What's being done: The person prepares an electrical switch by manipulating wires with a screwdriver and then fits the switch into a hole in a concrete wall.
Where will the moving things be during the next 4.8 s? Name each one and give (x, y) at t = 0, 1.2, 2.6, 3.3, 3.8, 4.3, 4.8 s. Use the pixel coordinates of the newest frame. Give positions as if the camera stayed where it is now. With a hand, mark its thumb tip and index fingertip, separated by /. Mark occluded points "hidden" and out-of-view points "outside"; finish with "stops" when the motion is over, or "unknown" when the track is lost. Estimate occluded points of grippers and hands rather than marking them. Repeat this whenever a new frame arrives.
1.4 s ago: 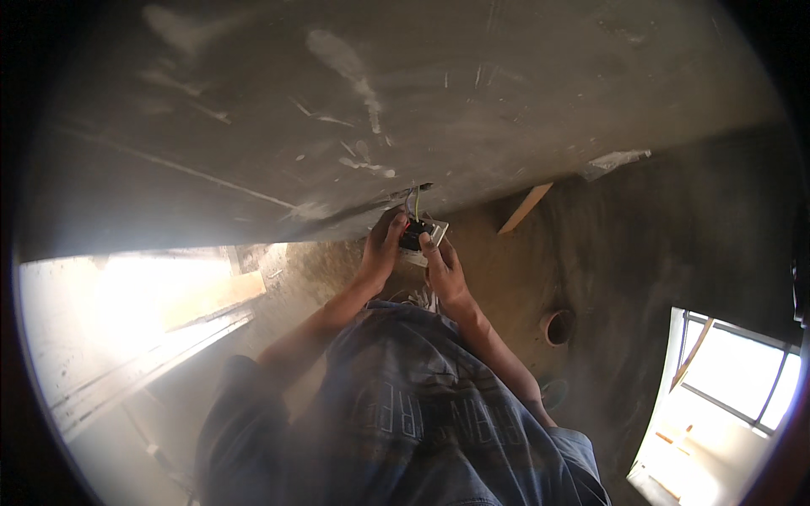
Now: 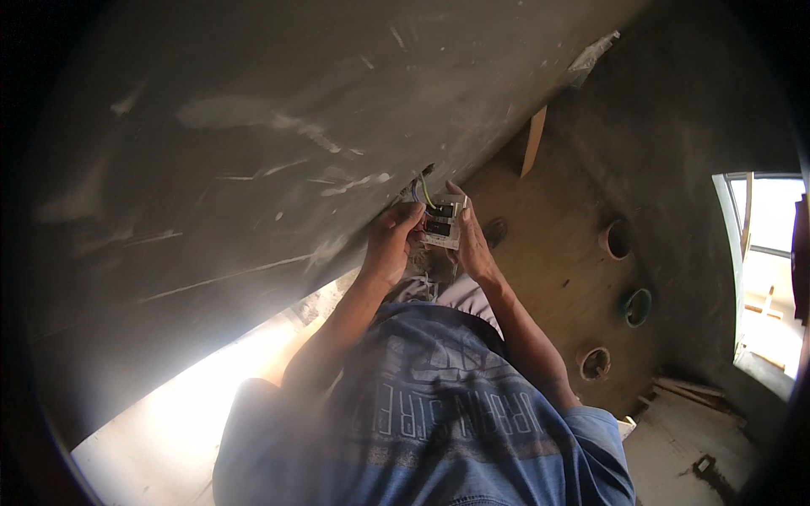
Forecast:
clear-handled screwdriver: hidden hidden hidden hidden (517, 304) (509, 281) (501, 259)
left hand: (416, 209)/(418, 210) (414, 212)/(420, 210) (418, 215)/(425, 211) (415, 215)/(438, 214) (418, 210)/(442, 207) (416, 202)/(448, 201) (425, 195)/(449, 191)
right hand: (464, 210)/(447, 189) (464, 209)/(451, 188) (457, 218)/(463, 194) (420, 231)/(455, 197) (546, 267)/(532, 278) (528, 308)/(530, 298) (524, 292)/(516, 273)

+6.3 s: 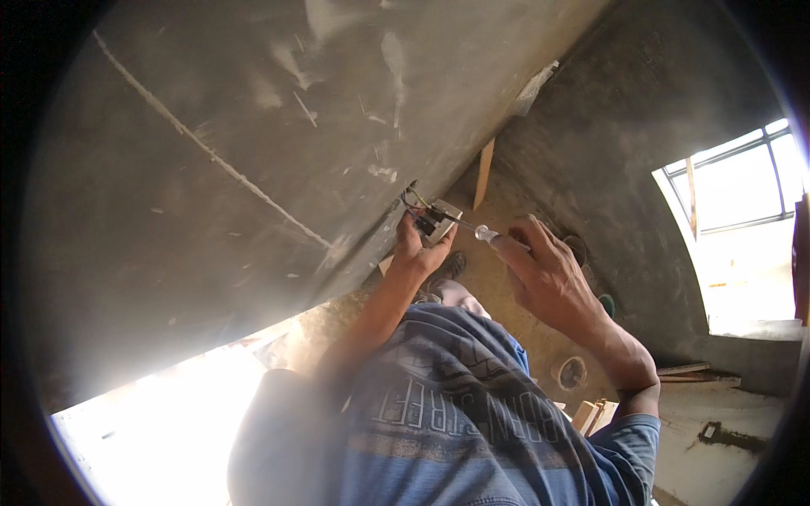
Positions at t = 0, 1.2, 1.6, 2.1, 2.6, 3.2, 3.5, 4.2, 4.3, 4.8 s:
clear-handled screwdriver: (482, 233) (487, 237) (488, 234) (489, 233) (493, 232) (482, 239) (483, 236) (471, 253) stops
right hand: (505, 259)/(502, 238) (509, 261)/(513, 245) (511, 259)/(516, 245) (509, 255)/(514, 238) (517, 254)/(494, 226) (504, 272)/(483, 237) (506, 269)/(490, 240) (497, 287)/(486, 258) (497, 285)/(487, 257) (492, 278)/(480, 248)

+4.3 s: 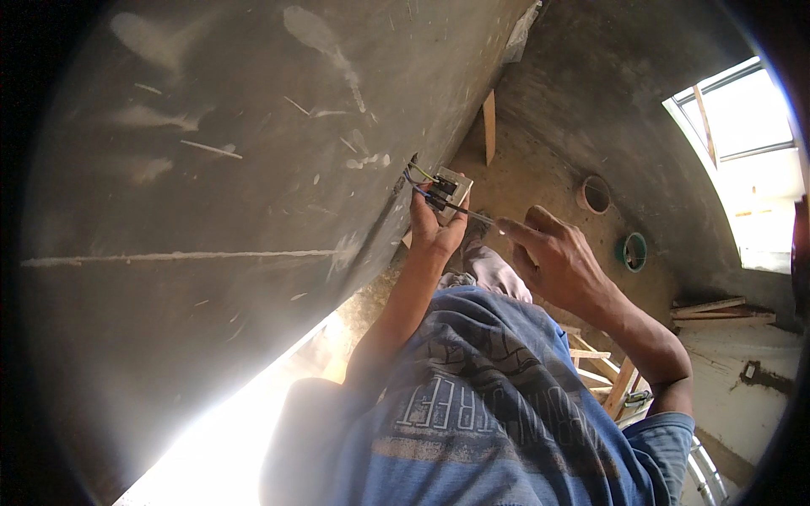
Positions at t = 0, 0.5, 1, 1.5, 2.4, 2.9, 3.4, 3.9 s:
white electrical switch with attached wires: (447, 195) (445, 195) (447, 195) (448, 194) (453, 194) (455, 193) (453, 193) (464, 199)
clear-handled screwdriver: (490, 223) (487, 219) (491, 221) (491, 224) (488, 221) (483, 221) (477, 220) (535, 246)
right hand: (524, 253)/(507, 225) (516, 248)/(498, 217) (511, 245)/(514, 224) (516, 250)/(519, 231) (515, 249)/(495, 219) (508, 252)/(488, 220) (508, 248)/(487, 226) (565, 280)/(550, 261)

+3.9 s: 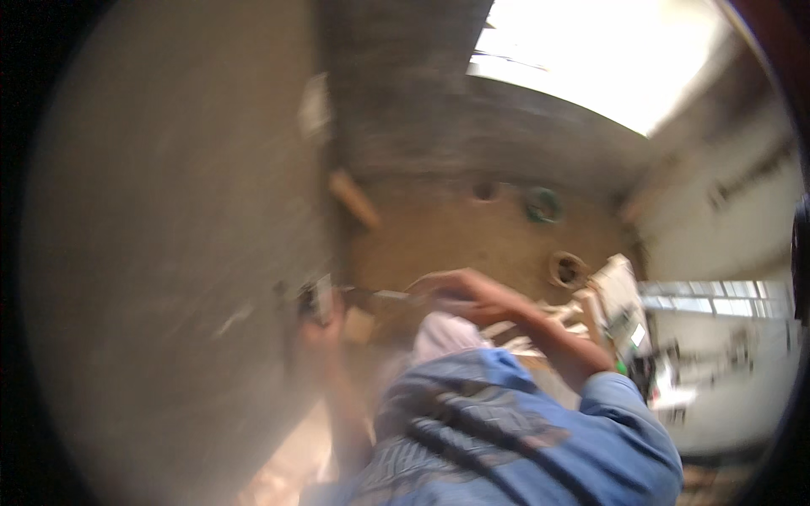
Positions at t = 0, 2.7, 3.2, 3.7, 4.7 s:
clear-handled screwdriver: (392, 295) (630, 330) (630, 330) (630, 330) hidden
right hand: (425, 304)/(409, 298) (672, 439)/(666, 419) (687, 367)/(678, 354) (427, 264)/(421, 265) (467, 380)/(465, 369)

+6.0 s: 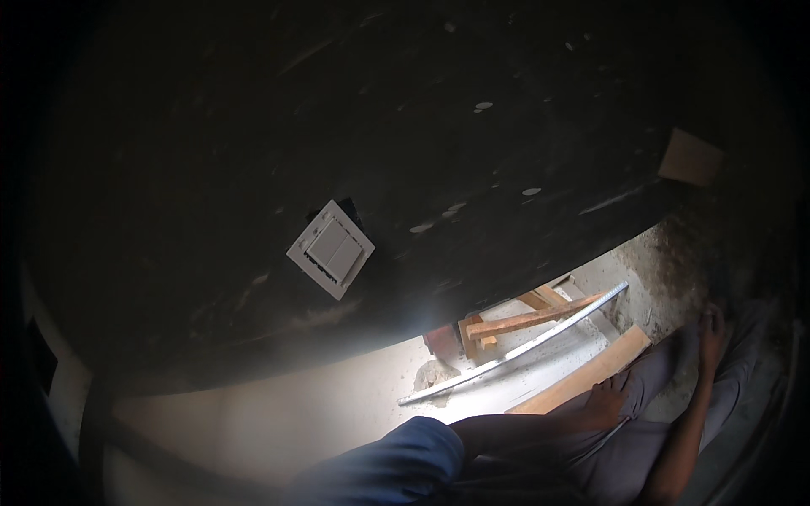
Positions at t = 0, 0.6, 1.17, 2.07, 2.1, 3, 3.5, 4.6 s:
white electrical switch with attached wires: (330, 249) (330, 249) (330, 249) (340, 256) (337, 253) (399, 215) (375, 221) (332, 236)
left hand: (623, 418)/(630, 370) (638, 394)/(640, 364) (618, 387)/(625, 391) (380, 228)/(356, 192) (379, 224)/(353, 190) (438, 210)/(418, 187) (407, 219)/(383, 187) (389, 232)/(391, 236)
right hand: (706, 314)/(705, 309) (704, 354)/(710, 344) (737, 327)/(743, 318) (358, 163)/(356, 203) (355, 159)/(352, 203) (379, 150)/(376, 207) (406, 142)/(398, 186) (367, 195)/(369, 177)

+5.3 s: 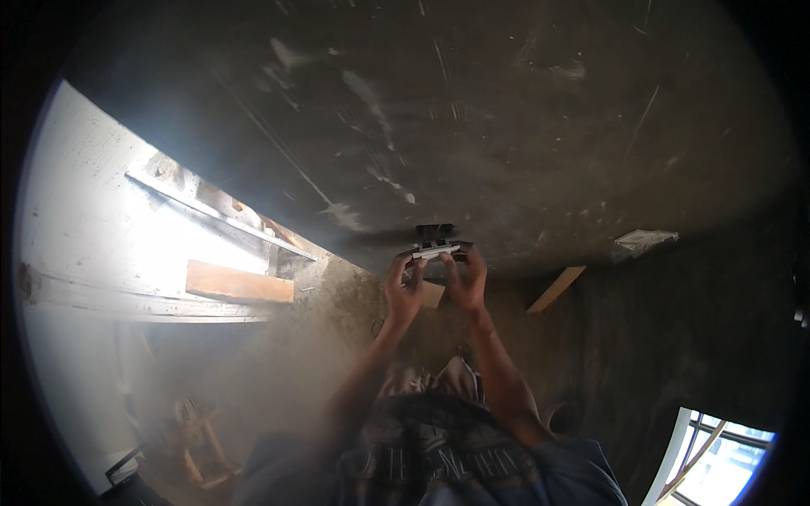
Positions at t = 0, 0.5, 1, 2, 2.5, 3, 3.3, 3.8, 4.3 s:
white electrical switch with attached wires: (434, 252) (434, 252) (439, 242) (434, 236) (430, 235) stops
left hand: (422, 262)/(418, 256) (414, 260)/(411, 256) (418, 252)/(418, 246) (409, 250)/(415, 245) (406, 253)/(411, 245) (405, 252)/(409, 243) (401, 253)/(405, 241) (402, 253)/(403, 246) (417, 253)/(405, 253)
right hand: (446, 257)/(454, 245) (450, 252)/(451, 246) (464, 239)/(467, 228) (466, 237)/(502, 226) (460, 236)/(500, 227) (459, 234)/(498, 225) unknown

